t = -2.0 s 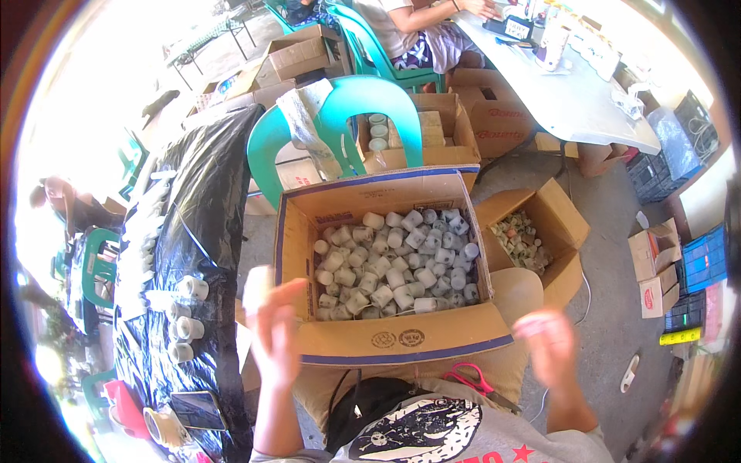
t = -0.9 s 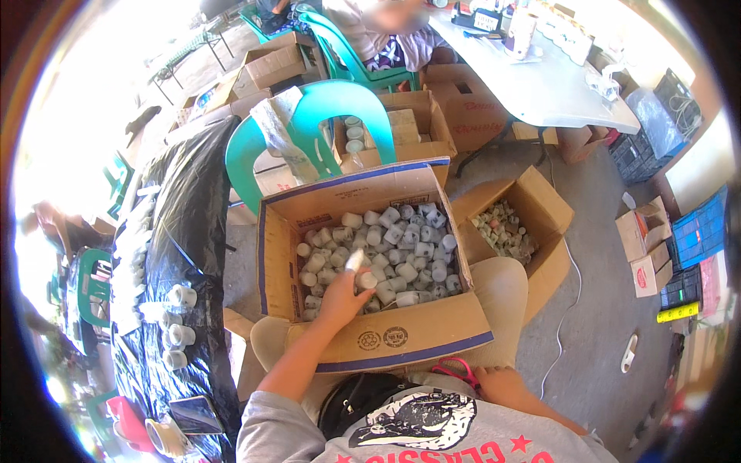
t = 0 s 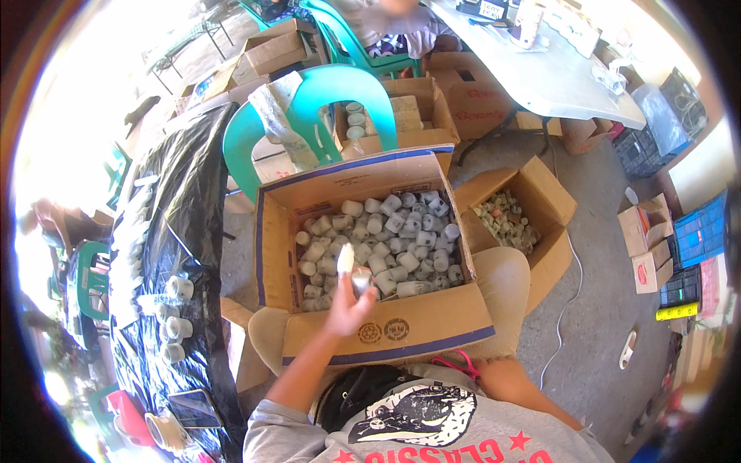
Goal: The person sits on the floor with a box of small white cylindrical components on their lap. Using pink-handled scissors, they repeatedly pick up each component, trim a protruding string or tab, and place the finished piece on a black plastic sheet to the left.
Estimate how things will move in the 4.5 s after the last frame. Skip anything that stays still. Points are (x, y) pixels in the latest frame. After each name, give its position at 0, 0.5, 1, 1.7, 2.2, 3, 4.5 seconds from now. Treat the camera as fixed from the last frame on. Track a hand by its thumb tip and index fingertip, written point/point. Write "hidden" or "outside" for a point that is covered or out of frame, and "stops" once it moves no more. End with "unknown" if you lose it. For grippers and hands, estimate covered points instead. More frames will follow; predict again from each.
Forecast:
pink-handled scissors: (459, 366) (459, 366) (459, 366) (459, 366) (459, 366) (465, 368) (476, 371)
small white cylindrical candle: (361, 279) (388, 346) (378, 337) (383, 340) (363, 309) (373, 315) (376, 328)
left hand: (375, 290)/(367, 275) (404, 350)/(380, 306) (397, 341)/(357, 288) (394, 346)/(382, 292) (350, 297)/(367, 298) (393, 315)/(383, 311) (393, 316)/(382, 320)
right hand: (482, 376)/(482, 370) (404, 348)/(393, 337) (396, 343)/(394, 338) (400, 343)/(399, 329) (639, 408)/(727, 238) (489, 394)/(492, 381) (419, 362)/(425, 357)

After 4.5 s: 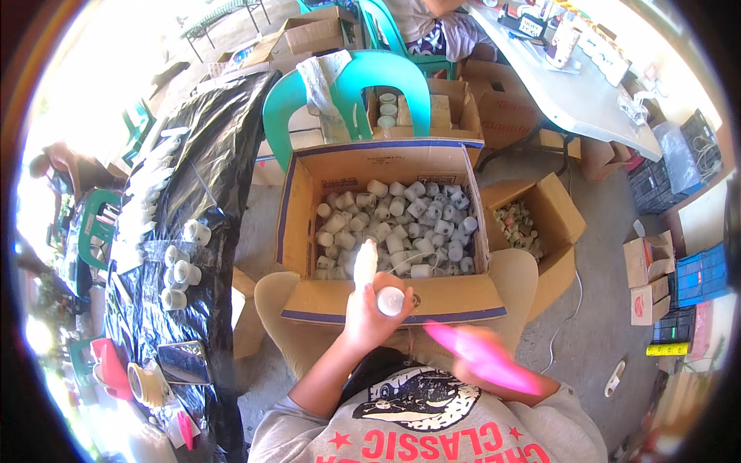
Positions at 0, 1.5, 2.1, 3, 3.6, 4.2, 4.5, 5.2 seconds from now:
pink-handled scissors: (480, 357) (459, 344) (426, 336) (424, 348) (532, 387) (445, 335) (447, 340) (483, 331)
small white cylindrical candle: (390, 301) (322, 271) (340, 273) (316, 270) (342, 298) (253, 275) (199, 267) (197, 255)
white wick string: (411, 259) (376, 240) (391, 241) (382, 243) (404, 261) (429, 280) (431, 280) (477, 281)
left hand: (408, 291)/(398, 293) (303, 258)/(333, 242) (319, 257)/(354, 238) (294, 256)/(326, 233) (320, 278)/(361, 257) (242, 277)/(247, 254) (215, 266)/(183, 265) (317, 246)/(299, 224)
right hand: (429, 338)/(435, 335) (457, 359)/(456, 320) (443, 368)/(408, 349) (432, 383)/(401, 359) (535, 359)/(538, 325) (438, 305)/(432, 304) (435, 314)/(434, 311) (496, 291)/(486, 284)

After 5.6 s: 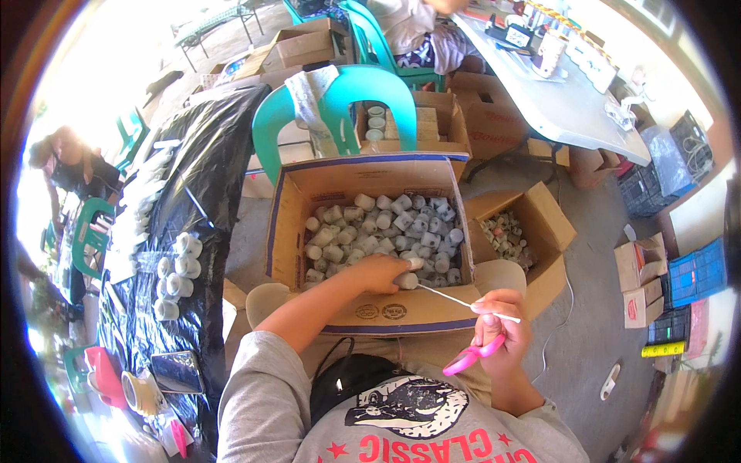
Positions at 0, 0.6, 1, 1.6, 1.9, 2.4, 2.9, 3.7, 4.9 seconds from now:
pink-handled scissors: (477, 352) (457, 348) (443, 364) (439, 363) (440, 363) hidden hidden hidden (453, 338)
small white cylindrical candle: (408, 280) (418, 321) (403, 324) (409, 327) (412, 330) (404, 338) (393, 345) (379, 346) (349, 317)
white wick string: (465, 304) (445, 308) (422, 336) (390, 300) (393, 297) hidden hidden hidden (385, 302)
left hand: (395, 289)/(408, 267) (415, 341)/(411, 280) (396, 339)/(395, 285) (394, 342)/(413, 305) (398, 345)/(412, 301) (395, 356)/(379, 278) (387, 351)/(391, 281) (371, 339)/(387, 287) (384, 319)/(344, 269)
right hand: (488, 310)/(477, 305) (456, 315)/(453, 299) (432, 340)/(435, 329) (431, 343)/(436, 335) (427, 345)/(434, 325) (390, 351)/(381, 322) (390, 351)/(385, 338) (391, 349)/(385, 339) (462, 361)/(458, 351)

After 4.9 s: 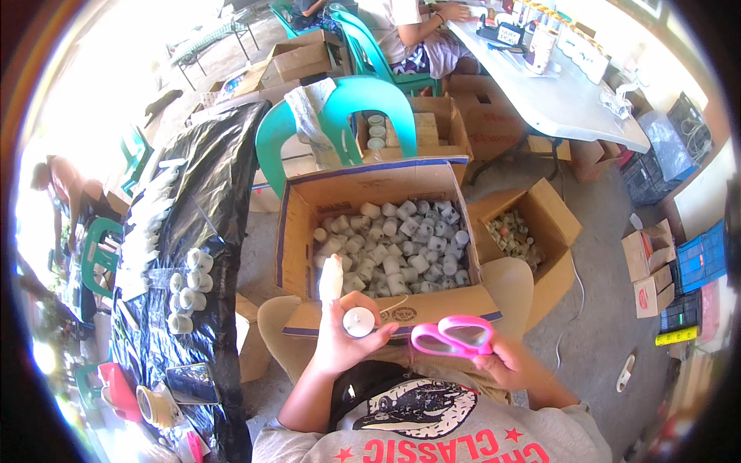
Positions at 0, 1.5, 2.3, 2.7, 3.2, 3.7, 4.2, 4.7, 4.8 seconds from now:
pink-handled scissors: (463, 338) (520, 339) (438, 316) (426, 337) (410, 359) (409, 356) (416, 360) (427, 368) (427, 365)
small white cylindrical candle: (359, 322) (363, 330) (342, 319) (339, 306) (329, 298) (337, 302) (324, 297) (368, 334) (329, 320)
white wick string: (394, 306) (388, 305) (382, 329) (391, 290) (384, 279) (391, 282) (384, 274) (399, 323) (407, 314)
left hand: (394, 323)/(352, 276) (387, 325)/(374, 320) (338, 306)/(342, 275) (321, 289)/(351, 275) (309, 285)/(340, 267) (317, 287)/(349, 268) (308, 285)/(337, 261) (385, 335)/(392, 291) (320, 310)/(345, 274)
right hand: (473, 360)/(468, 350) (435, 363)/(444, 348) (435, 321)/(439, 287) (423, 358)/(413, 314) (415, 392)/(384, 346) (405, 386)/(382, 342) (421, 369)/(407, 332) (412, 352)/(400, 336) (411, 345)/(403, 335)

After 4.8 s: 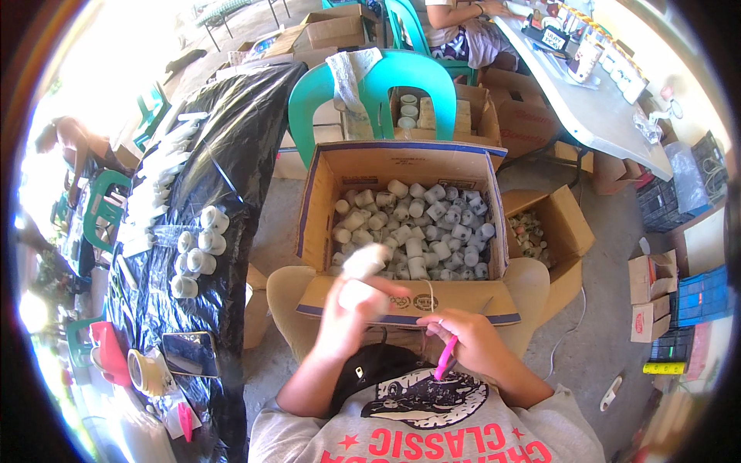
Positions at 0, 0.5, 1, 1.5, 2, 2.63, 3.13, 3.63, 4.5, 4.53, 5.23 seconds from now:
pink-handled scissors: (446, 355) (449, 358) (466, 342) (503, 357) (505, 358) (472, 365) (462, 366) (480, 368) (430, 361) (431, 361) (446, 366)
small white cylindrical candle: (359, 299) (203, 261) (192, 259) stops
small white cylindrical candle: hidden (418, 268) (418, 268) (457, 282) (473, 325) (443, 323) (441, 326) (432, 321) (413, 333) (412, 332) (402, 308)
white wick string: (432, 301) (437, 298) (443, 283) (485, 294) (498, 324) (447, 281) (442, 281) (446, 283) (439, 300) (439, 300) (438, 292)
left hand: (352, 288)/(376, 251) (192, 257)/(193, 236) (332, 261)/(343, 231) (445, 295)/(456, 261) (467, 342)/(484, 288) (435, 337)/(452, 295) (433, 340)/(453, 299) (433, 336)/(439, 278) (405, 324)/(437, 284) (401, 322)/(436, 285) (385, 297)/(408, 250)
right hand: (432, 333)/(425, 322) (434, 335)/(428, 325) (458, 307)/(449, 292) (500, 311)/(489, 297) (493, 329)/(501, 321) (466, 339)/(469, 325) (461, 342)/(465, 329) (455, 349)/(469, 299) (424, 351)/(421, 334) (423, 350)/(420, 334) (445, 371)/(452, 363)

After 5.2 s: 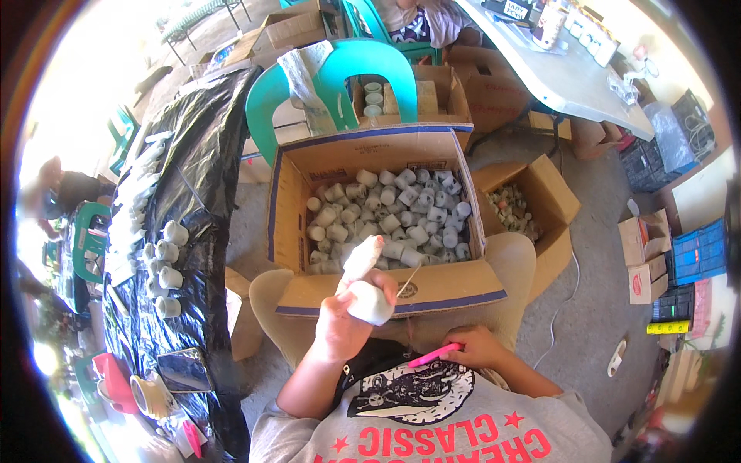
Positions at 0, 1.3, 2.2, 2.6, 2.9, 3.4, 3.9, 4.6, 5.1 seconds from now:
pink-handled scissors: (438, 353) (425, 312) (406, 246) (421, 258) (420, 254) (419, 349) (414, 345) (412, 339) (432, 275)
small white cylindrical candle: (369, 303) (395, 301) (334, 278) (318, 278) (313, 279) (317, 273) (330, 276) (334, 285) (365, 299)
white wick string: (409, 281) hidden (355, 286) (372, 267) (367, 266) (372, 258) (378, 256) (384, 257) (411, 288)
left hand: (350, 293)/(375, 242) (405, 297)/(391, 278) (315, 261)/(342, 240) (298, 262)/(329, 246) (292, 265)/(331, 253) (293, 263)/(332, 245) (305, 267)/(338, 241) (318, 274)/(339, 241) (349, 285)/(395, 263)
right hand: (437, 358)/(443, 349) (420, 324)/(430, 316) (411, 285)/(412, 265) (430, 259)/(416, 257) (425, 249)/(419, 247) (437, 366)/(400, 368) (437, 379)/(397, 353) (421, 359)/(400, 344) (416, 301)/(423, 263)

